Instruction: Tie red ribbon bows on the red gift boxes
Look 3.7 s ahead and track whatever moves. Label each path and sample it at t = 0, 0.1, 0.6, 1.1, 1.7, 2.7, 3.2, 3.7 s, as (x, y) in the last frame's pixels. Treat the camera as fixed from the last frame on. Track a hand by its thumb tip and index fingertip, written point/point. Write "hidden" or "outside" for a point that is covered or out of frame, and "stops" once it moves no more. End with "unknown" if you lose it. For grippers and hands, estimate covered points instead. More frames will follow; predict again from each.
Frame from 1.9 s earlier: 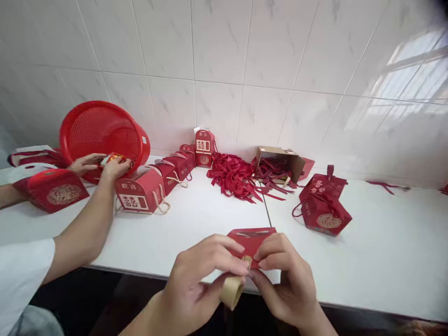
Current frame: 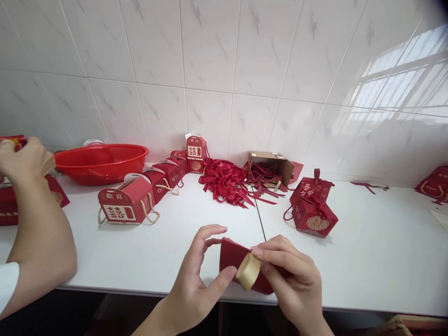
red pyramid gift box with gold loop: (244, 265) (257, 262) (299, 221) (335, 184) stops
pile of red satin ribbons: (225, 181) (225, 181) (225, 181) (225, 181) (225, 181) (225, 178) (224, 170) (224, 173)
left hand: (227, 262)/(224, 232) (229, 259)/(226, 230) (222, 269)/(226, 247) (225, 266)/(225, 246) (230, 279)/(220, 250) (231, 198)/(214, 181) (227, 178)/(224, 164) (228, 178)/(223, 169)
right hand: (263, 258)/(253, 256) (270, 242)/(266, 238) (291, 225)/(308, 217) (309, 222)/(318, 219) (300, 242)/(309, 232) (233, 203)/(240, 187) (227, 178)/(225, 166) (224, 169)/(227, 168)

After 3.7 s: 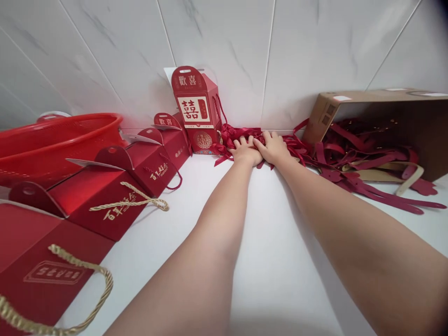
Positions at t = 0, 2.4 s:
pile of red satin ribbons: (255, 147) (304, 189)
bunch of dark red handle straps: (378, 187) outside
left hand: (262, 156)/(252, 138) (263, 205)/(255, 167)
right hand: (255, 140)/(260, 136) outside

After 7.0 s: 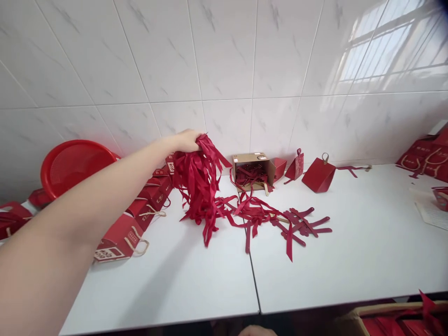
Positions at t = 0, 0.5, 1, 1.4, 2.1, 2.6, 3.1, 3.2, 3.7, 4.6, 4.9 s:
pile of red satin ribbons: (199, 182) (200, 195) (201, 207) (196, 215) (184, 219) (186, 220) (187, 218) (188, 219) (186, 218) (181, 216) (179, 217)
bunch of dark red handle straps: (302, 225) (302, 225) (302, 225) (302, 225) (302, 225) (302, 225) (302, 225) (302, 225) (293, 218) (263, 216) (264, 212)

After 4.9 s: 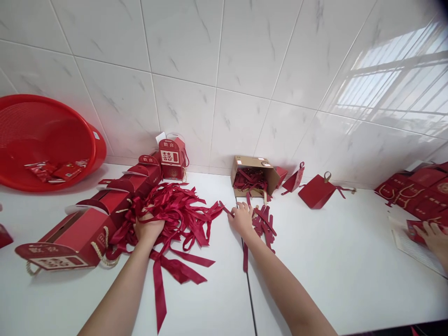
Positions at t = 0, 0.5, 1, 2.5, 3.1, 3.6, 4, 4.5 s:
bunch of dark red handle straps: (263, 224) (265, 233) (262, 224) (262, 226) (264, 224) (263, 222) (267, 218) hidden
right hand: (231, 214)/(232, 215) (260, 210)/(260, 213) (251, 262)/(252, 265) (259, 235)/(262, 237) (257, 212)/(262, 214) (256, 216)/(259, 215) (260, 218)/(264, 218) unknown

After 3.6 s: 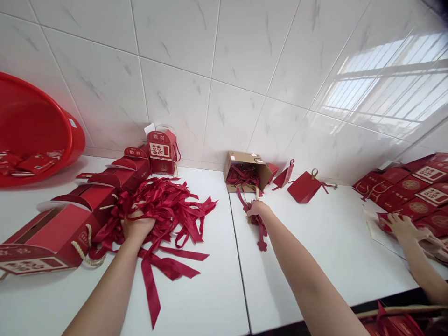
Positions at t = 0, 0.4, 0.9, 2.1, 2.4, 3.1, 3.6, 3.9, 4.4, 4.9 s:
pile of red satin ribbons: (158, 213) (158, 214) (158, 216) (159, 217) (159, 217) (202, 174) (205, 190) stops
bunch of dark red handle straps: (255, 217) (259, 213) hidden (245, 182) (244, 181) (249, 181) stops
single red satin ribbon: hidden hidden hidden hidden hidden (212, 232) (208, 236) (218, 231) (219, 242) (234, 232)

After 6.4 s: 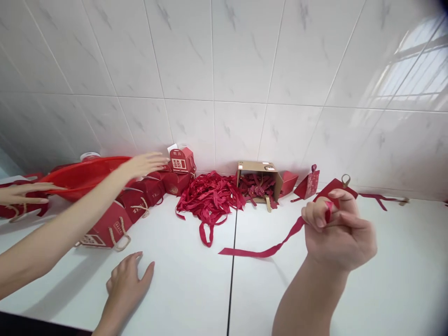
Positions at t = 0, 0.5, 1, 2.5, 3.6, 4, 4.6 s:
single red satin ribbon: (281, 245) (277, 261) (263, 277) (229, 268) (229, 267) (227, 266) (208, 264)
red chest gift box with rope handles: (104, 227) (106, 236) (108, 245) (181, 246) (180, 245) (181, 245) (176, 254)
right hand: (344, 207)/(334, 198) (315, 206)/(322, 190) (266, 221)/(265, 214) (212, 231)/(216, 235) (213, 237)/(216, 242) (208, 235)/(213, 242) (193, 224)/(195, 228)

